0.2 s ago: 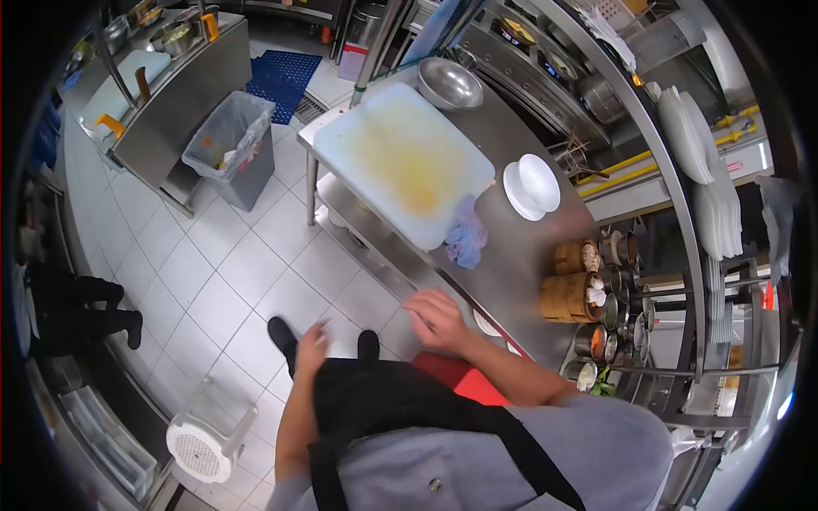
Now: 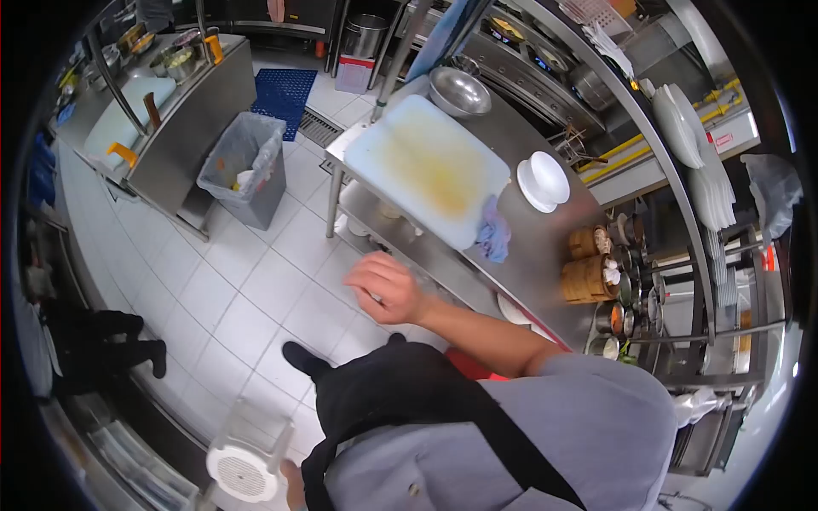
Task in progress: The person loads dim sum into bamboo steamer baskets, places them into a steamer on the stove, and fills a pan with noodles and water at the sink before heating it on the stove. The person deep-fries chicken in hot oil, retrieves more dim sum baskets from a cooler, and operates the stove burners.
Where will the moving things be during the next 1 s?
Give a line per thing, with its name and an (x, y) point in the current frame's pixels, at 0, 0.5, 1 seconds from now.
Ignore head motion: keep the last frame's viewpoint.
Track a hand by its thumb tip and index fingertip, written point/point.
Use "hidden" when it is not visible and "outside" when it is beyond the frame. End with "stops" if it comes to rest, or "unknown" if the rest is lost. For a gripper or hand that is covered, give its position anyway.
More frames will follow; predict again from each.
left hand: (291, 449)/(287, 446) (220, 372)/(220, 363) (237, 191)/(243, 191)
right hand: (359, 287)/(353, 283) (265, 202)/(260, 194) (388, 71)/(394, 66)

